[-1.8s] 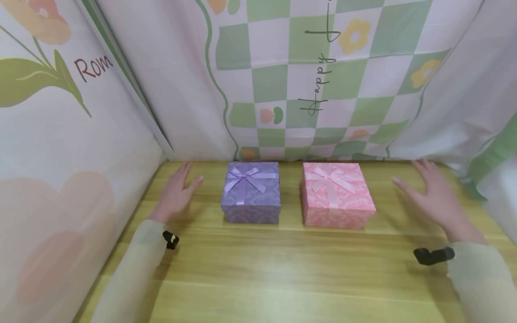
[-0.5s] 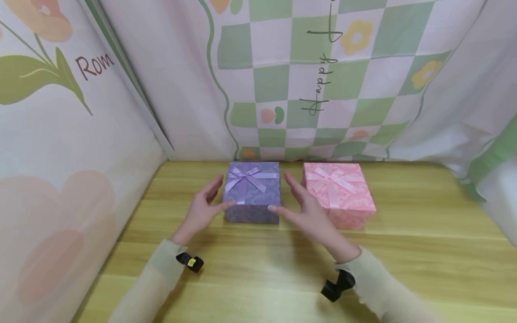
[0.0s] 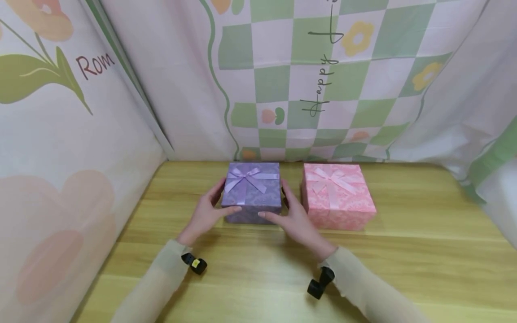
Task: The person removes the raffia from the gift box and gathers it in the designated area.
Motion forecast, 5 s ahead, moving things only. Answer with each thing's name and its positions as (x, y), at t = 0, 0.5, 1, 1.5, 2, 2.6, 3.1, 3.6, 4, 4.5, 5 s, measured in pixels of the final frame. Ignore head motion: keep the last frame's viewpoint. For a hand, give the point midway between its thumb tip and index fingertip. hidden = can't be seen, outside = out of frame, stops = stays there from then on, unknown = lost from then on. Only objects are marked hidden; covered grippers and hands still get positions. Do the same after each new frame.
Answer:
purple gift box lid: (252, 187) (253, 187) (253, 187) (252, 185) (252, 182) (251, 180) (251, 174) (249, 167) (245, 161) (246, 156) (254, 159)
left hand: (243, 191) (244, 193) (245, 191) (245, 190) (244, 188) (243, 186) (241, 178) (236, 172) (232, 168) (230, 166) (228, 165)
right hand: (282, 193) (282, 193) (282, 193) (281, 191) (282, 189) (281, 186) (283, 180) (284, 169) (285, 169) (284, 163) (295, 156)

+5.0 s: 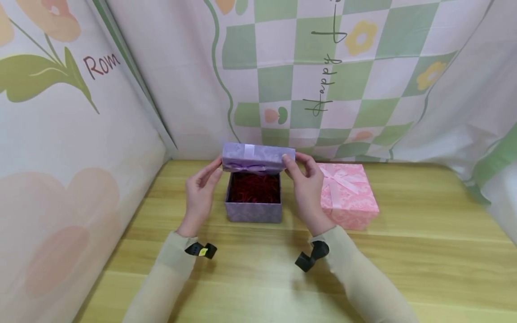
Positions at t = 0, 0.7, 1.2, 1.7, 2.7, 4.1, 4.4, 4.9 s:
purple gift box lid: (257, 158) (243, 150) (223, 142) (195, 144) (186, 183) (193, 185) stops
left hand: (231, 164) (221, 159) (199, 152) (171, 158) (165, 191) (174, 185) (180, 176) (202, 166)
right hand: (297, 155) (283, 161) (264, 158) (236, 162) (216, 199) (214, 193) (214, 184) (253, 174)

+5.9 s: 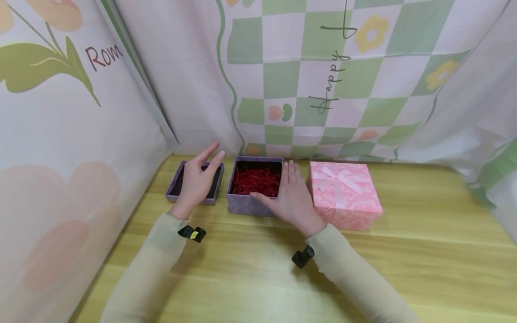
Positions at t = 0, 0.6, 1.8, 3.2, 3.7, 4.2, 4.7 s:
bunch of red raffia: (256, 181) (256, 181) (267, 184) (266, 187) (265, 180) (261, 174) (258, 166)
left hand: (231, 147) (254, 142) (282, 184) (274, 189) (275, 178) (275, 164) (274, 151)

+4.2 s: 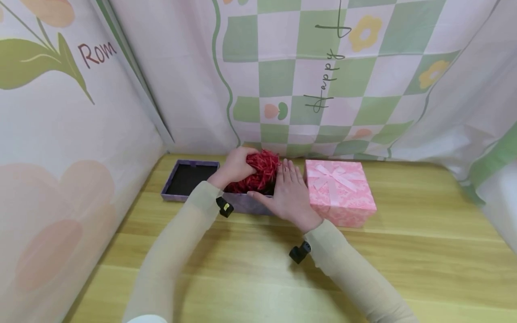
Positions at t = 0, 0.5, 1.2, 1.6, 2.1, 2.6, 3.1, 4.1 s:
bunch of red raffia: (257, 172) (254, 165) (233, 158) (210, 191) (203, 234) (196, 239) stops
left hand: (271, 163) (270, 149) (247, 145) (225, 179) (219, 222) (213, 228) (215, 225) (206, 203)

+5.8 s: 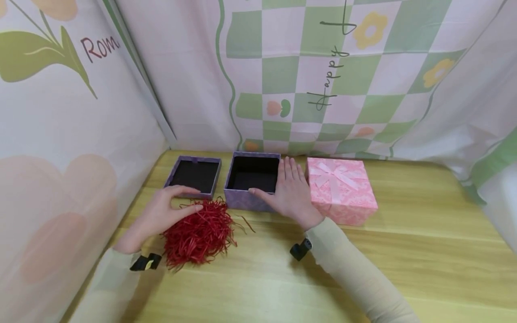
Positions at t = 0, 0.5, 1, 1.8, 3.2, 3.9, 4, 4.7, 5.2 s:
pink gift box lid: (341, 184) (341, 184) (341, 184) (341, 184) (341, 184) (343, 181) (343, 181) (346, 175) (363, 158)
left hand: (211, 199) (225, 178) (256, 168) (319, 185) (329, 188) (330, 186) (330, 185) (334, 178) (341, 161)

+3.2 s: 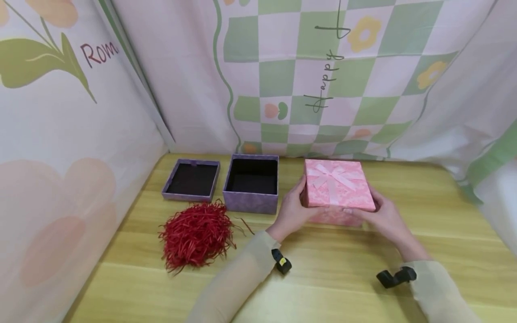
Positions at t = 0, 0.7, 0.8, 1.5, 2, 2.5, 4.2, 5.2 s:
pink gift box lid: (338, 185) (340, 182) (340, 182) (343, 176) (360, 159) (377, 154) (426, 150) (403, 199)
left hand: (327, 189) (328, 186) (328, 186) (331, 179) (338, 162) (352, 159) (399, 161) (399, 212)
right hand: (368, 194) (368, 191) (369, 190) (372, 183) (398, 164) (415, 163) (481, 173) (452, 212)

